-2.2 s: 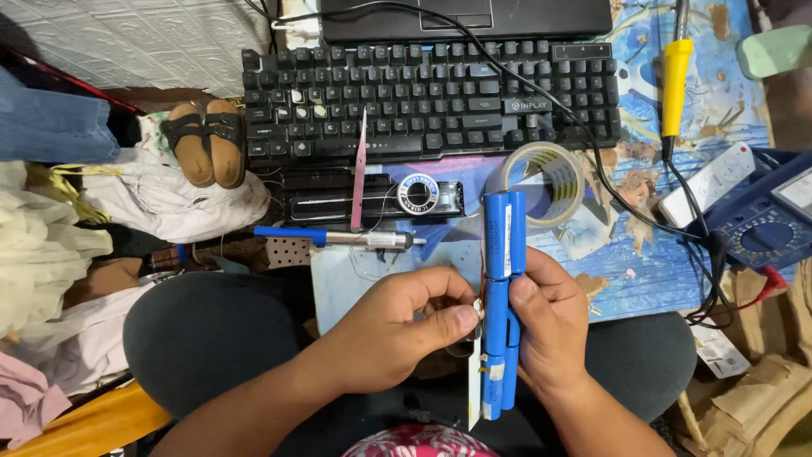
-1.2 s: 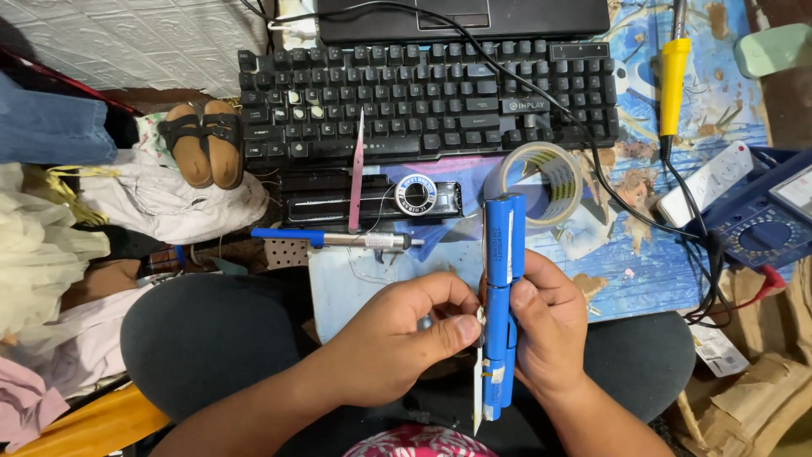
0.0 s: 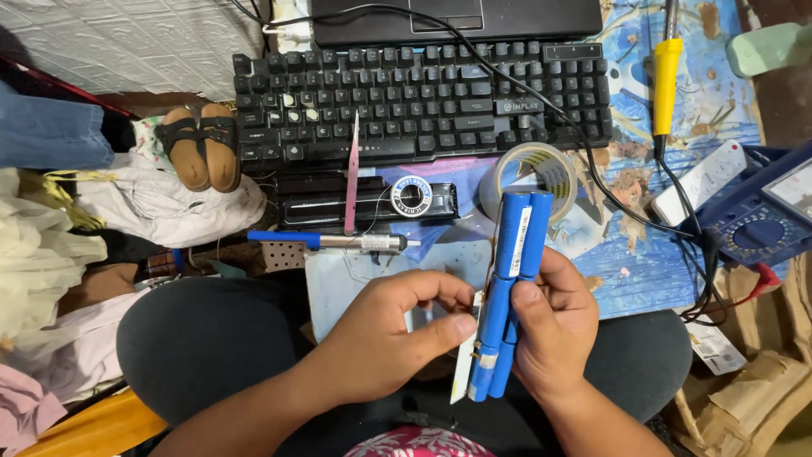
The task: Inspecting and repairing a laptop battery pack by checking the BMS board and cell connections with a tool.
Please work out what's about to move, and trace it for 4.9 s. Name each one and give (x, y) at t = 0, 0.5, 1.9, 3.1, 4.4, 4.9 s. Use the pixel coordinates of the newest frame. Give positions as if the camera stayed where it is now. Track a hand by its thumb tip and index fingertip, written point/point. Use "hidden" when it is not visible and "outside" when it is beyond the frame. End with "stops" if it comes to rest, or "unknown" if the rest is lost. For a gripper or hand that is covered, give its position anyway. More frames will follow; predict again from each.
blue laptop battery pack with circuit board: (502, 298) (503, 303) (511, 293) (497, 312) (480, 288) (472, 296)
left hand: (469, 322)/(477, 309) (465, 319)/(470, 305) (469, 345)/(488, 321) (449, 314)/(456, 324) (439, 306)/(454, 304) (440, 308)/(448, 306)
right hand: (525, 288)/(517, 253) (524, 303)/(524, 260) (543, 283)/(528, 248) (520, 329)/(526, 276) (508, 308)/(515, 256) (496, 313)/(501, 275)

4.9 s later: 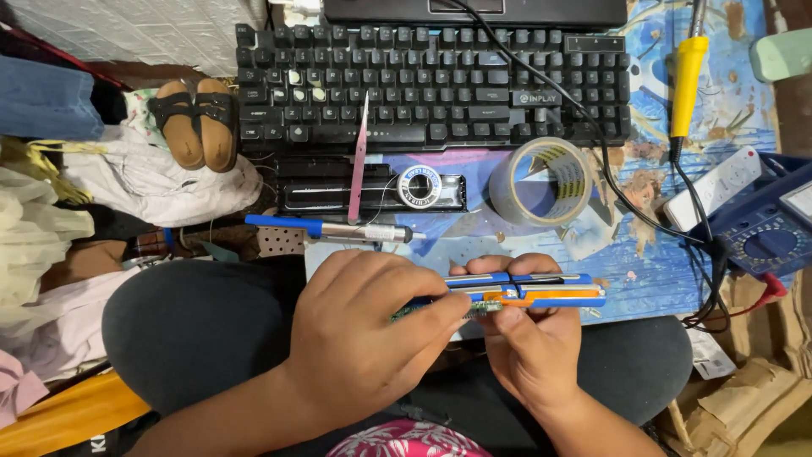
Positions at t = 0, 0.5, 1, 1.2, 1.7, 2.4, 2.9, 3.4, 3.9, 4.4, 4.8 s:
blue laptop battery pack with circuit board: (485, 293) (477, 291) (487, 300) (485, 300) (488, 305) (486, 307) (485, 308) (485, 309) (486, 313) stops
left hand: (454, 305)/(462, 303) (453, 327)/(460, 316) (475, 361)/(485, 339) (469, 363)/(484, 341) (472, 364)/(483, 347) (464, 375)/(482, 351) (465, 384)/(484, 351) (465, 388)/(481, 356) (466, 387)/(482, 364) stops
right hand: (508, 312)/(513, 272) (512, 322)/(526, 265) (520, 338)/(544, 284) (517, 337)/(541, 286) (520, 345)/(547, 289) (519, 347)/(542, 295) (519, 349)/(541, 293) (514, 362)/(544, 296) (510, 361)/(548, 299) stops

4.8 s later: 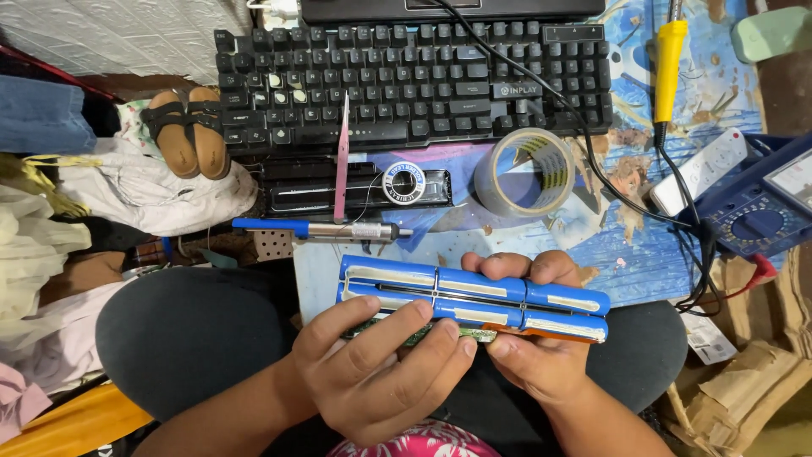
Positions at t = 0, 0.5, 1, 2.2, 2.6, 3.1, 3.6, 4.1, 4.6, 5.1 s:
blue laptop battery pack with circuit board: (475, 300) (474, 299) (474, 298) (478, 302) (480, 300) (490, 290) (503, 300) stops
left hand: (454, 374)/(470, 347) (451, 376)/(471, 346) (451, 373)/(468, 345) (447, 369)/(469, 349) (453, 361)/(467, 347) (446, 342)/(457, 318) (433, 327)/(445, 324) (419, 344)/(428, 324) (422, 339)/(427, 323) (441, 333)/(448, 322)
right hand: (501, 343)/(536, 283) (501, 344)/(535, 283) (506, 347)/(534, 285) (510, 342)/(535, 290) (512, 340)/(533, 288) (524, 325)/(548, 274) (535, 335)/(558, 280) stops

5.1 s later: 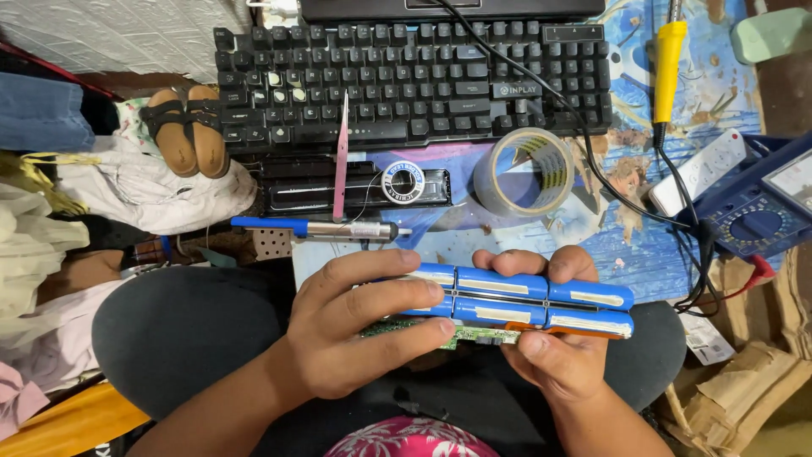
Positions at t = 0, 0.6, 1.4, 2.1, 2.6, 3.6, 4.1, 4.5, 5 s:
left hand: (439, 334)/(446, 324) (436, 337)/(445, 325) (436, 336)/(444, 325) (417, 341)/(435, 324) (418, 350)/(424, 325) (423, 351)/(431, 329) (423, 344)/(432, 324) (418, 341)/(432, 324) (425, 352)/(427, 331)
right hand: (530, 339)/(554, 281) (527, 341)/(555, 284) (524, 343)/(554, 286) (528, 341)/(550, 287) (528, 343)/(550, 284) (525, 347)/(553, 287) (523, 347)/(552, 290) (521, 350)/(553, 294) (523, 346)/(536, 291)

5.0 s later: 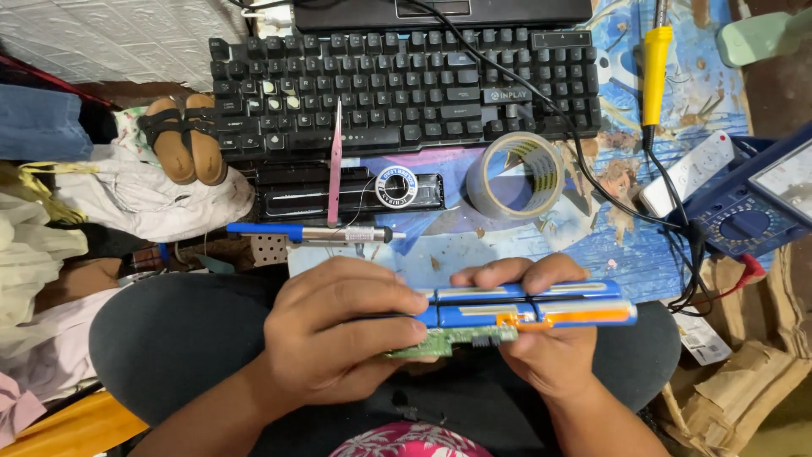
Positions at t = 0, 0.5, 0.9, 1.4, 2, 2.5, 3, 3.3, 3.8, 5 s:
blue laptop battery pack with circuit board: (490, 312) (477, 315) (468, 322) (462, 321) (463, 324) (463, 325) (464, 322) (466, 322) (463, 322) (459, 320)
left hand: (418, 350)/(420, 329) (414, 292)/(441, 274) (407, 290)/(437, 279) (399, 286)/(431, 283) (402, 294)/(431, 287) (401, 290)/(430, 283) (400, 286)/(431, 282) (401, 287)/(432, 281) (399, 286)/(431, 282) (393, 291)/(431, 283)
right hand: (515, 343)/(528, 289) (501, 342)/(502, 277) (495, 349)/(501, 284) (495, 362)/(493, 285) (495, 365)/(492, 290) (498, 375)/(494, 292) (503, 371)/(493, 287) (504, 373)/(493, 287) (502, 370)/(492, 288) (504, 358)/(486, 283)

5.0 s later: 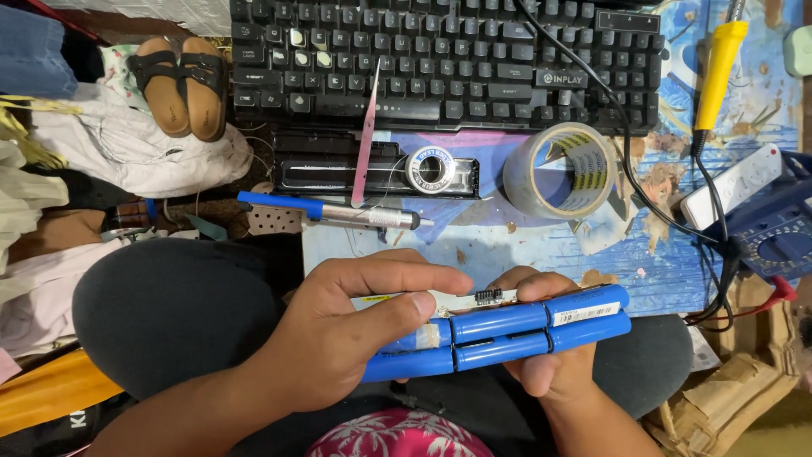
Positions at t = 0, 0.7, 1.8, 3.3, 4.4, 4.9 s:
blue laptop battery pack with circuit board: (496, 331) (494, 328) (495, 330) (514, 302) (534, 310) (533, 302)
left hand: (431, 295)/(470, 287) (429, 294)/(467, 282) (428, 297)/(467, 282) (478, 371)/(484, 361) (484, 331)/(497, 309) (493, 322)/(485, 349)
right hand: (542, 377)/(522, 289) (544, 372)/(519, 286) (544, 371)/(520, 287) (550, 346)/(525, 243) (570, 301)/(523, 253) (534, 256)/(506, 278)

